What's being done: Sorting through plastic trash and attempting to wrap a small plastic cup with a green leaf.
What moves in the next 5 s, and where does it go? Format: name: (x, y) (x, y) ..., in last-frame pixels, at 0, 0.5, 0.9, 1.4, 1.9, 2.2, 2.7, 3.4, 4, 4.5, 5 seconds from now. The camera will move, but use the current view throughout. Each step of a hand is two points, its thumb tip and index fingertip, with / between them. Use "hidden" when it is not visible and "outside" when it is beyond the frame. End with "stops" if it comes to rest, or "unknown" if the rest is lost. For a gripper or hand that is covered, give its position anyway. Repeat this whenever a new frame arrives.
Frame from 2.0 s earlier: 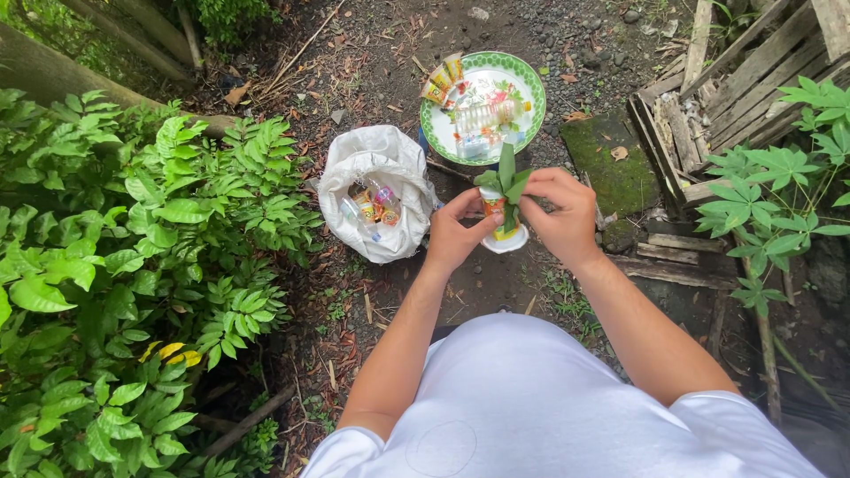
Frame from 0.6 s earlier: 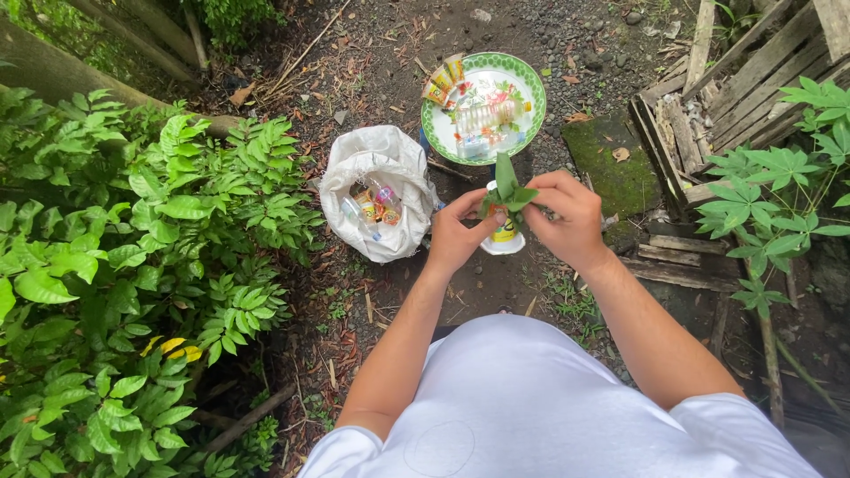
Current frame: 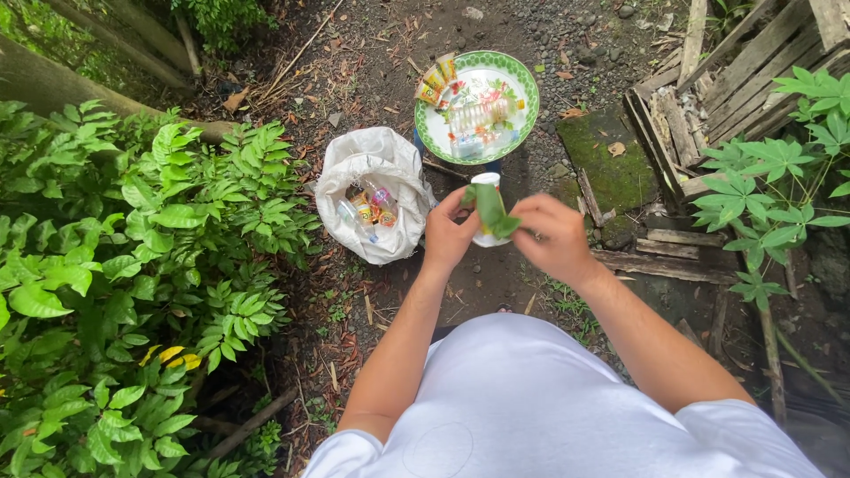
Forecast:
small white plastic cup with yellow label: (486, 215) (496, 210) (511, 212) (526, 216) (507, 198) (478, 198) (436, 186) (393, 177) (411, 188) (458, 162) (486, 145)
sprig of green leaves: (490, 211) (505, 205) (519, 196) (540, 195) (520, 193) (489, 167) (440, 155) (392, 164) (410, 151) (468, 139) (510, 124)
left hand: (484, 210)/(481, 188) (496, 208)/(491, 181) (511, 204)/(504, 180) (527, 204)/(523, 177) (511, 190)/(511, 166) (479, 188)/(481, 164) (438, 178)/(442, 154) (395, 171)/(397, 146) (414, 179)/(419, 152) (463, 152)/(465, 127) (482, 150)/(485, 120)
right hand: (514, 227)/(511, 220) (520, 222)/(519, 214) (535, 212)/(534, 204) (556, 215)/(557, 207) (531, 213)/(532, 203) (501, 180)/(501, 172) (452, 172)/(449, 164) (399, 184)/(396, 175) (422, 168)/(419, 159) (477, 160)/(473, 150) (507, 142)/(506, 131)

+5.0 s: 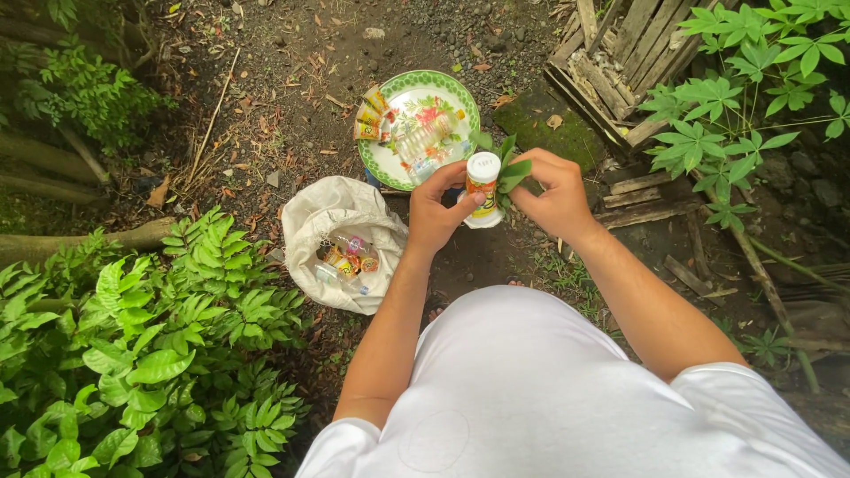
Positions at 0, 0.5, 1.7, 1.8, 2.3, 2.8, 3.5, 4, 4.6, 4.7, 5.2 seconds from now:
small white plastic cup with yellow label: (483, 190) (489, 179) (461, 160) (461, 161) (456, 163) (452, 160) (440, 164) (428, 163) (436, 160) (437, 161) (446, 158)
sprig of green leaves: (509, 167) (513, 149) (484, 142) (484, 142) (482, 136) (465, 144) (444, 144) (434, 155) (456, 142) (446, 144) (460, 144)
left hand: (482, 196)/(473, 165) (487, 195)/(479, 158) (472, 175)/(447, 138) (470, 170)/(449, 141) (457, 169)/(436, 140) (459, 170)/(442, 144) (448, 180)/(430, 152) (437, 182)/(415, 155) (445, 181)/(426, 155) (447, 180)/(426, 153) (454, 177)/(435, 149)
right hand: (510, 185)/(507, 176) (518, 162)/(516, 149) (471, 173)/(483, 141) (470, 172)/(481, 144) (483, 157)/(488, 137) (491, 165)/(474, 146) (470, 158)/(457, 147) (454, 171)/(444, 160) (469, 156)/(464, 146) (462, 168)/(458, 157) (476, 161)/(473, 151)

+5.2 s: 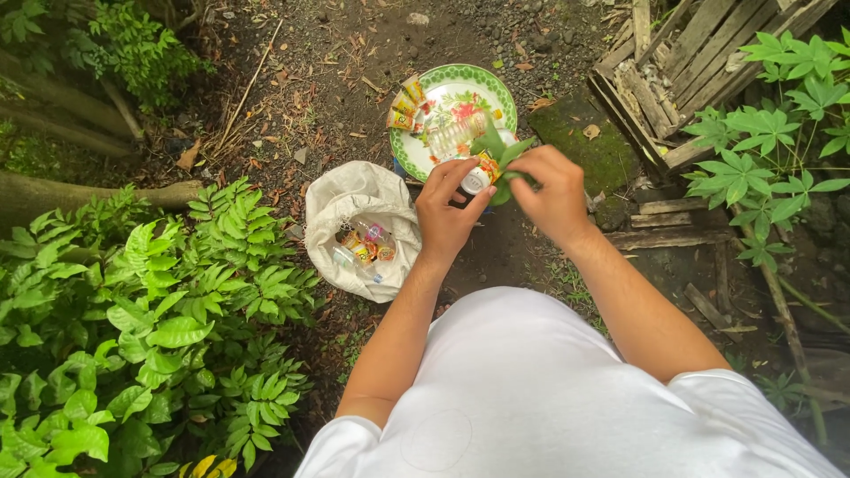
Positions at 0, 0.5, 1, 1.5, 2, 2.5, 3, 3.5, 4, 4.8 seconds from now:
small white plastic cup with yellow label: (485, 169) (500, 164) (496, 168) (490, 166) (493, 172) (478, 169) (466, 165) (474, 167) (481, 172) (491, 174)
sprig of green leaves: (501, 155) (523, 147) (508, 159) (516, 150) (497, 152) (499, 152) (494, 152) (496, 150) (494, 159) (498, 146)
left hand: (490, 188)/(475, 158) (501, 188)/(489, 157) (498, 188)/(485, 157) (491, 191)/(477, 161) (493, 198)/(481, 166) (481, 193)/(461, 165) (467, 190)/(447, 164) (476, 191)/(455, 164) (484, 195)/(466, 166) (491, 200)/(481, 171)
right hand: (515, 175)/(513, 164) (531, 166)/(529, 156) (519, 179)/(516, 170) (526, 169)/(524, 160) (514, 175)/(508, 164) (511, 174)/(507, 165) (500, 179)/(496, 170) (506, 173)/(502, 162) (506, 180)/(501, 169) (514, 163)/(511, 154)

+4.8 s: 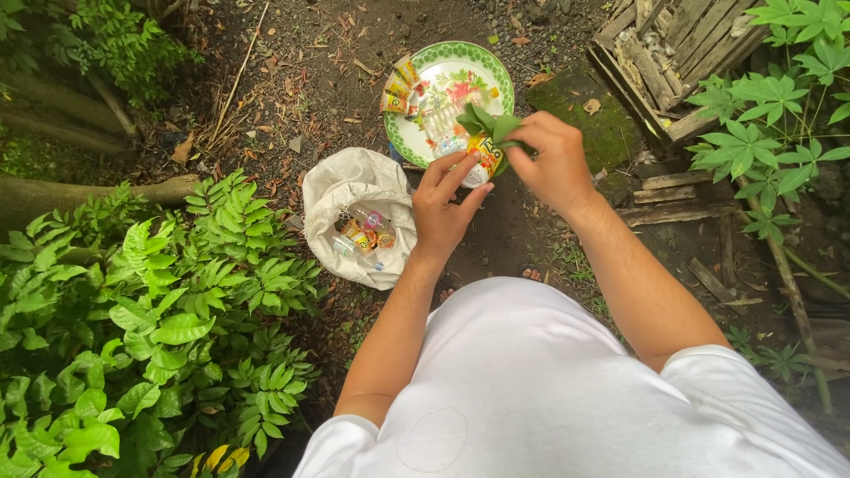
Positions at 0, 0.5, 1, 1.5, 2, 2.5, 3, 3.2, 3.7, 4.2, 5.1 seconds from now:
small white plastic cup with yellow label: (486, 158) (483, 157) (475, 160) (453, 171) (425, 195) (426, 219) (457, 210) (488, 211) (550, 229) (574, 227) (537, 217)
sprig of green leaves: (493, 129) (483, 144) (484, 142) (457, 158) (437, 178) (425, 199) (473, 194) (494, 200) (567, 213) (582, 224) (546, 201)
left hand: (488, 185)/(476, 155) (489, 186)/(476, 153) (480, 186)/(465, 155) (456, 197)/(440, 166) (431, 218)/(416, 190) (430, 244)/(421, 215) (462, 235)/(444, 204) (490, 235)/(472, 205) (552, 253)/(537, 223) (574, 252)/(560, 223) (540, 243)/(532, 213)
right hand: (510, 146)/(506, 136) (499, 159)/(494, 150) (498, 160)/(493, 148) (469, 180)/(463, 170) (448, 195)/(442, 184) (441, 222)/(435, 212) (481, 215)/(480, 207) (505, 228)/(505, 218) (573, 237)/(572, 227) (591, 246)/(585, 235) (558, 225)/(553, 213)

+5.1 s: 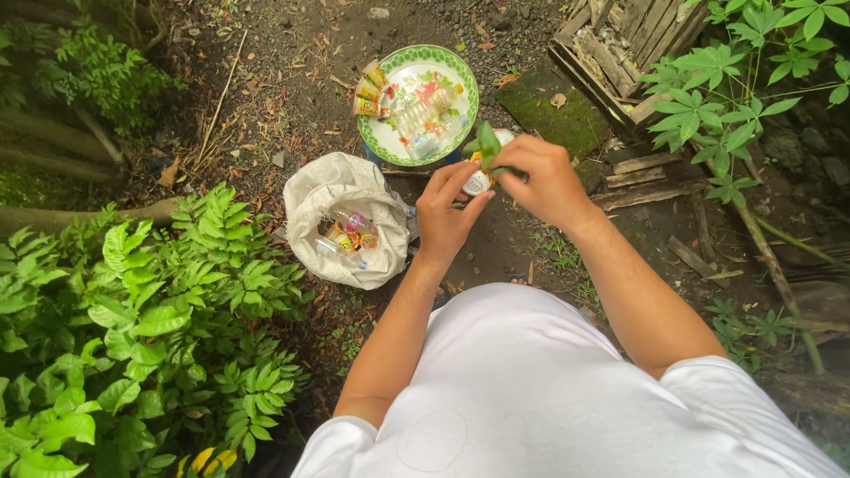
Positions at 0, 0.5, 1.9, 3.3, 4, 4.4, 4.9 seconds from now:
small white plastic cup with yellow label: (483, 166) (441, 167) (413, 180) (488, 205) (389, 289) (366, 315) (378, 314)
sprig of green leaves: (487, 147) (449, 157) (423, 165) (499, 191) (391, 264) (375, 286) (387, 306)
left hand: (489, 193)/(478, 162) (445, 193)/(433, 162) (420, 202)/(404, 173) (498, 229)/(482, 205) (410, 303)/(382, 287) (388, 329)/(362, 313) (396, 332)/(372, 318)
right hand: (501, 170)/(495, 158) (458, 176)/(453, 165) (435, 177)/(426, 166) (510, 209)/(504, 199) (413, 273)/(406, 264) (392, 300)/(379, 283) (401, 316)/(393, 304)

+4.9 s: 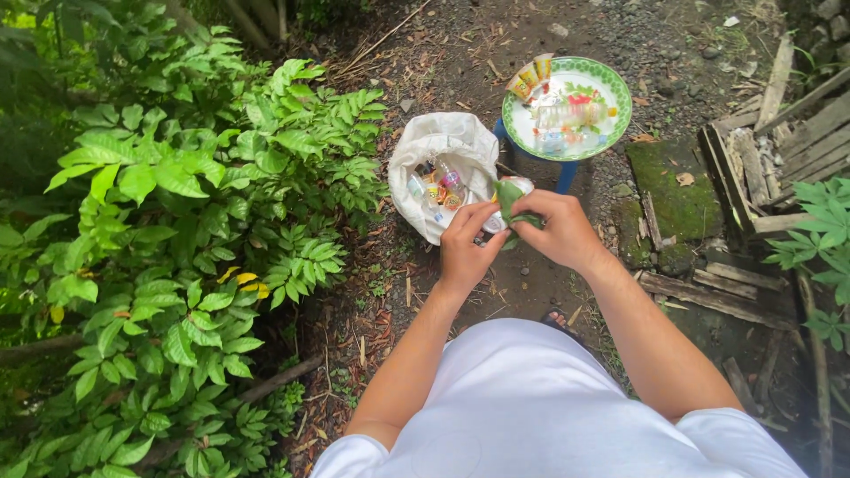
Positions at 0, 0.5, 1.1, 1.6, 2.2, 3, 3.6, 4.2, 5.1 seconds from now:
small white plastic cup with yellow label: (502, 207) (511, 209) (566, 251) (718, 360) outside outside outside outside outside
sprig of green leaves: (513, 206) (527, 207) (581, 254) (731, 365) outside outside outside outside outside
left hand: (506, 233)/(497, 206) (512, 236)/(506, 206) (559, 276)/(562, 245) (699, 383)/(713, 353) outside outside outside outside (849, 403)/outside
right hand: (520, 221)/(518, 207) (532, 224)/(530, 210) (583, 271)/(584, 256) (720, 389)/(725, 373) outside outside outside outside outside

